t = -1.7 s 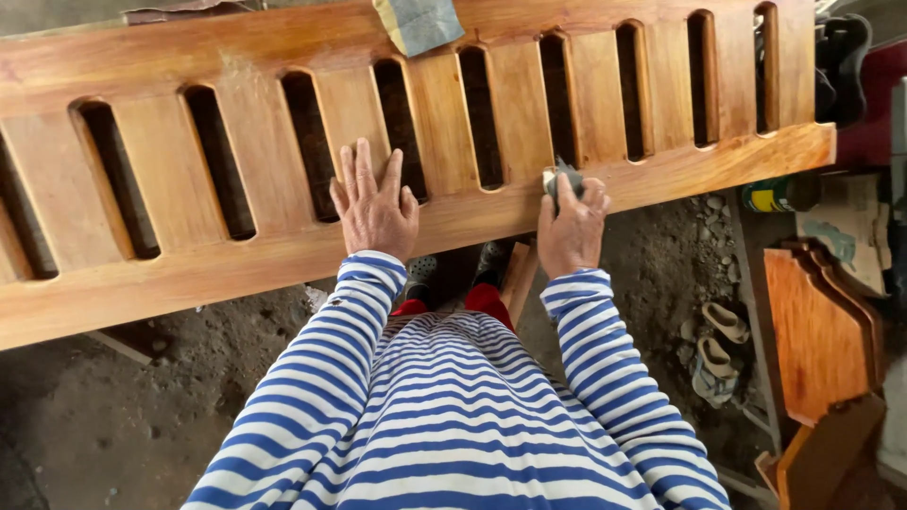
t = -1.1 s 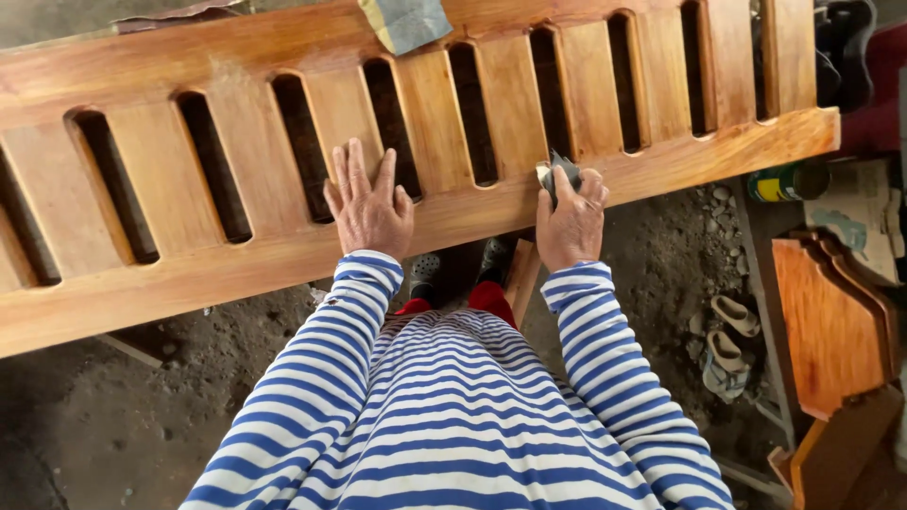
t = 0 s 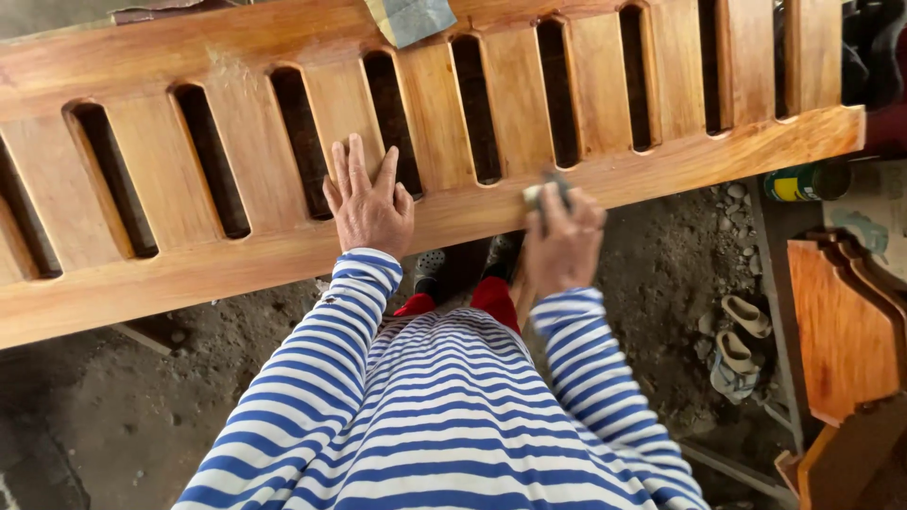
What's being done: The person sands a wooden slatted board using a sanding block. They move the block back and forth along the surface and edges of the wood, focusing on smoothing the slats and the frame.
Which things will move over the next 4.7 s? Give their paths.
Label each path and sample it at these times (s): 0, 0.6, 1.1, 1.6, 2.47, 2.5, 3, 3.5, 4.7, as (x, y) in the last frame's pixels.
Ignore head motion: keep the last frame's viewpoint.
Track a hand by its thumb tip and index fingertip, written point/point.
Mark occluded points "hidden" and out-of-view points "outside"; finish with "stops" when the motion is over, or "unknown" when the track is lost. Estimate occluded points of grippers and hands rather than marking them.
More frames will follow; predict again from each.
dark grey sandpaper-wrapped sanding block: (548, 195) (552, 194) (572, 175) (568, 157) (626, 183) (638, 178) (528, 215) (685, 172) (580, 172)
left hand: (400, 187)/(394, 149) (399, 188)/(395, 150) (400, 188)/(397, 151) (398, 186)/(396, 151) (398, 191)/(396, 155) (398, 191)/(396, 155) (399, 189)/(397, 152) (555, 212)/(555, 173) (481, 206)/(482, 178)
right hand: (536, 216)/(549, 187) (537, 213)/(551, 184) (555, 196)/(566, 173) (553, 182)/(563, 158) (609, 200)/(620, 176) (620, 196)/(633, 173) (520, 236)/(528, 206) (661, 190)/(681, 163) (575, 204)/(573, 173)

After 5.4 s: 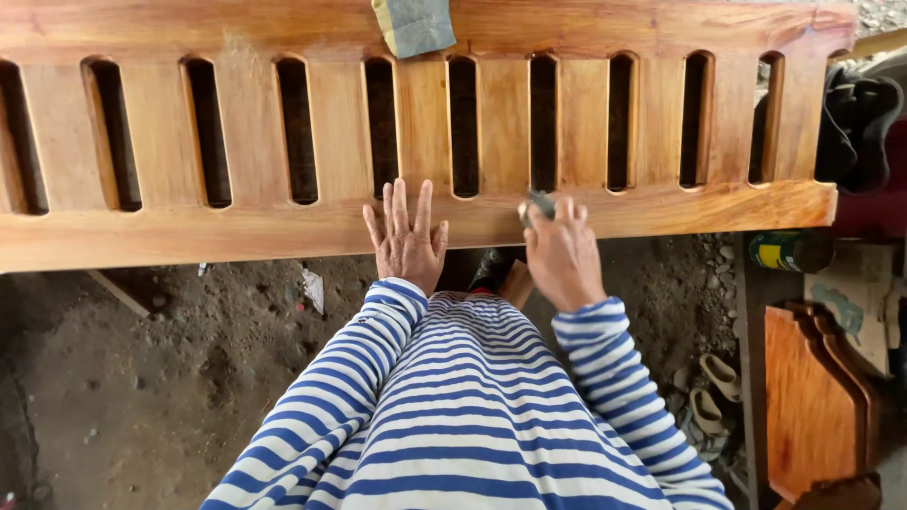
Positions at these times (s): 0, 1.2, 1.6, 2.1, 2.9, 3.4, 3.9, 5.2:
dark grey sandpaper-wrapped sanding block: (537, 210) (682, 196) (617, 208) (768, 202) (772, 207) (697, 207) (704, 196) (815, 209)
left hand: (445, 223)/(427, 183) (438, 201)/(418, 161) (439, 202)/(421, 164) (438, 201)/(424, 163) (437, 200)/(422, 163) (436, 203)/(428, 163) stops
right hand: (527, 238)/(529, 216) (664, 211)/(676, 197) (605, 221)/(621, 201) (747, 202)/(762, 193) (755, 212)/(766, 202) (677, 220)/(693, 200) (683, 212)/(700, 194) (791, 214)/(808, 205)

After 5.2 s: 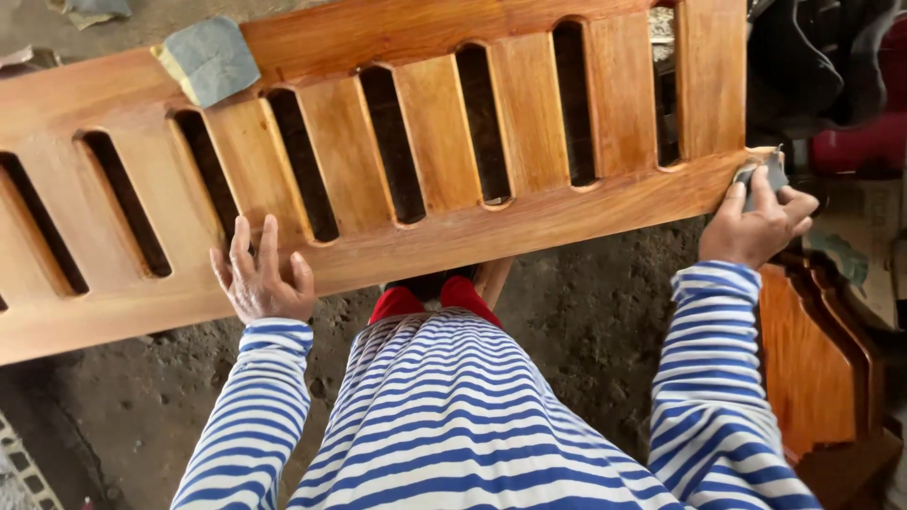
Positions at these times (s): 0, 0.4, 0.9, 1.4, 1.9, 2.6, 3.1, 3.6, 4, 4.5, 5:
dark grey sandpaper-wrapped sanding block: (761, 176) (445, 234) (587, 209) (436, 218) (464, 231) (175, 276) (244, 268) (374, 252) (441, 234) (625, 216) (516, 227)
left hand: (297, 254)/(272, 217) (295, 255)/(269, 218) (283, 266)/(239, 234) (267, 279)/(215, 249) (217, 327)/(164, 311) (202, 334)/(154, 323) (301, 262)/(224, 277) (410, 278)/(363, 258) (474, 231)/(421, 219) (672, 211)/(655, 178) (554, 227)/(522, 206)
right hand: (733, 184)/(753, 171) (445, 262)/(442, 234) (557, 217)/(572, 198) (438, 243)/(433, 221) (460, 256)/(455, 231) (187, 301)/(174, 277) (398, 213)/(386, 191) (736, 131)/(733, 118) (722, 103)/(757, 60) stops

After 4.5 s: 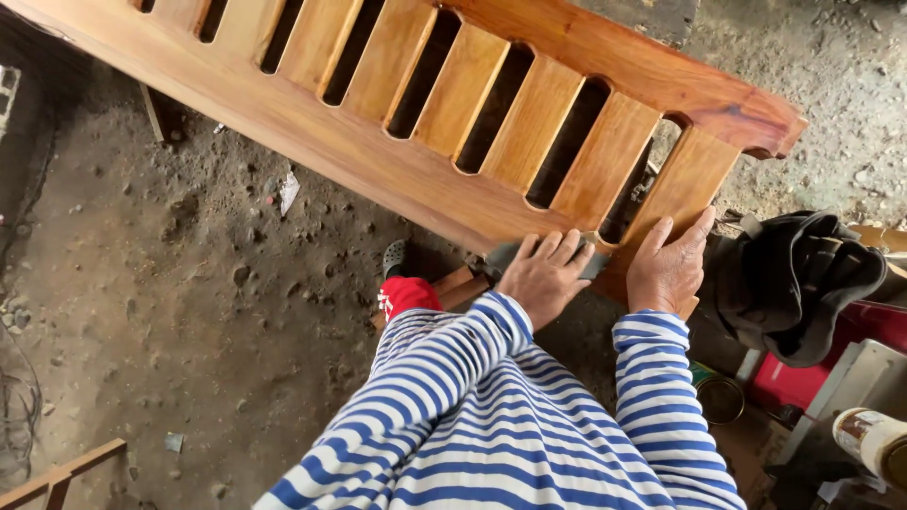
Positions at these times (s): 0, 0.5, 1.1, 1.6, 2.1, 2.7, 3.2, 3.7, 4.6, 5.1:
dark grey sandpaper-wrapped sanding block: (546, 256) (460, 196) (377, 168) (384, 176) (503, 231) (321, 127) (555, 266) (451, 223) (582, 275) (472, 220)
left hand: (582, 279)/(584, 242) (487, 220)/(475, 183) (401, 183)/(378, 159) (405, 195)/(384, 165) (491, 229)/(501, 198) (352, 142)/(337, 105) (603, 294)/(609, 270) (496, 234)/(489, 203) (630, 298)/(633, 271) (516, 236)/(510, 208)
right hand: (670, 222)/(716, 209) (670, 223)/(718, 210) (669, 222)/(715, 212) (667, 224)/(713, 214) (668, 224)/(711, 211) (659, 221)/(703, 211) (673, 230)/(685, 224) (690, 288)/(674, 285) (723, 319)/(686, 313) (688, 302)/(659, 304)

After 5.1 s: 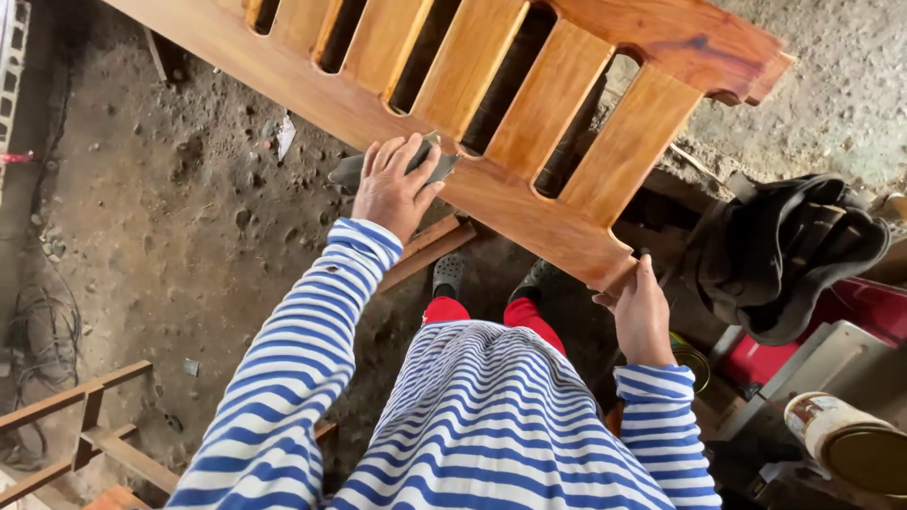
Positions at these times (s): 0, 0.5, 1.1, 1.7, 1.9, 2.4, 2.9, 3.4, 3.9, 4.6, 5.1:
dark grey sandpaper-wrapped sanding block: (404, 163) (494, 230) (571, 258) (571, 276) (481, 197) (574, 278) (479, 185) (379, 131) (505, 221) (505, 228) (586, 259)
left hand: (453, 182)/(447, 151) (532, 272)/(546, 241) (603, 294)/(616, 259) (608, 312)/(620, 278) (506, 223)/(506, 190) (606, 309)/(619, 271) (511, 203)/(500, 167) (408, 145)/(389, 121) (522, 240)/(524, 207) (523, 248)/(522, 213) (587, 275)/(588, 238)
right hand: (645, 265)/(617, 265) (682, 273)/(633, 264) (689, 285)/(647, 273) (663, 269)/(627, 261) (668, 262)/(636, 254) (652, 257)/(624, 251) (654, 273)/(633, 268) (652, 271)/(638, 266) (638, 275)/(627, 272) (643, 269)/(632, 266) (645, 289)/(638, 288)

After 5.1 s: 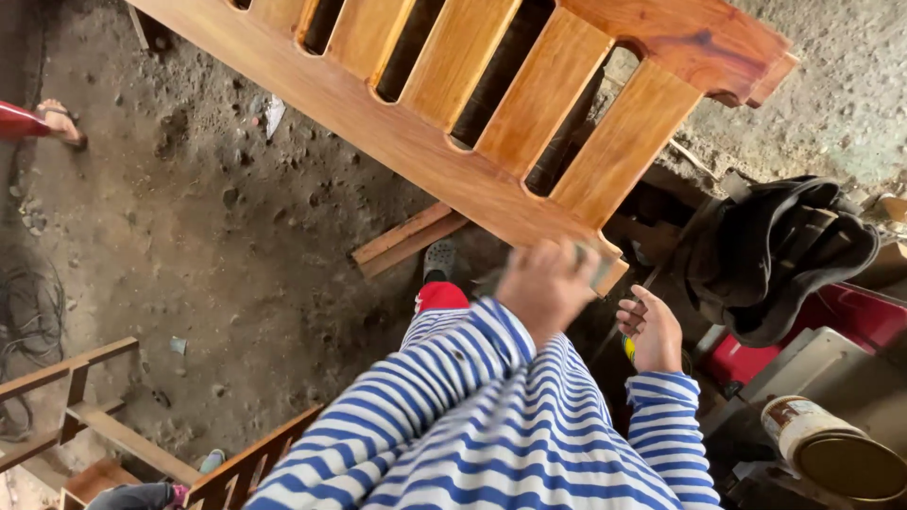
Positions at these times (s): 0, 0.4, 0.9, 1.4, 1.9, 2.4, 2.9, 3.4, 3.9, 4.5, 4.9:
dark grey sandpaper-wrapped sanding block: (581, 264) (373, 141) (542, 231) (438, 173) (246, 113) (312, 309) (339, 191) (554, 202) (527, 206) (632, 262) (605, 241)
left hand: (581, 280)/(583, 242) (403, 160)/(377, 130) (547, 251)/(548, 213) (447, 178)/(433, 178) (272, 122)/(251, 108) (293, 285)/(297, 288) (338, 196)/(331, 172) (394, 173)/(375, 134) (421, 91)/(403, 38) (584, 134)/(591, 65) (569, 182)/(577, 112)
right hand: (637, 291)/(631, 289) (645, 279)/(636, 275) (632, 279)/(626, 279) (651, 313)/(663, 289) (507, 246)/(539, 203) (304, 215)/(302, 177) (350, 217)/(358, 174) (568, 215)/(590, 186) (514, 227)/(537, 191) (607, 277)/(664, 257) (587, 253)/(628, 227)

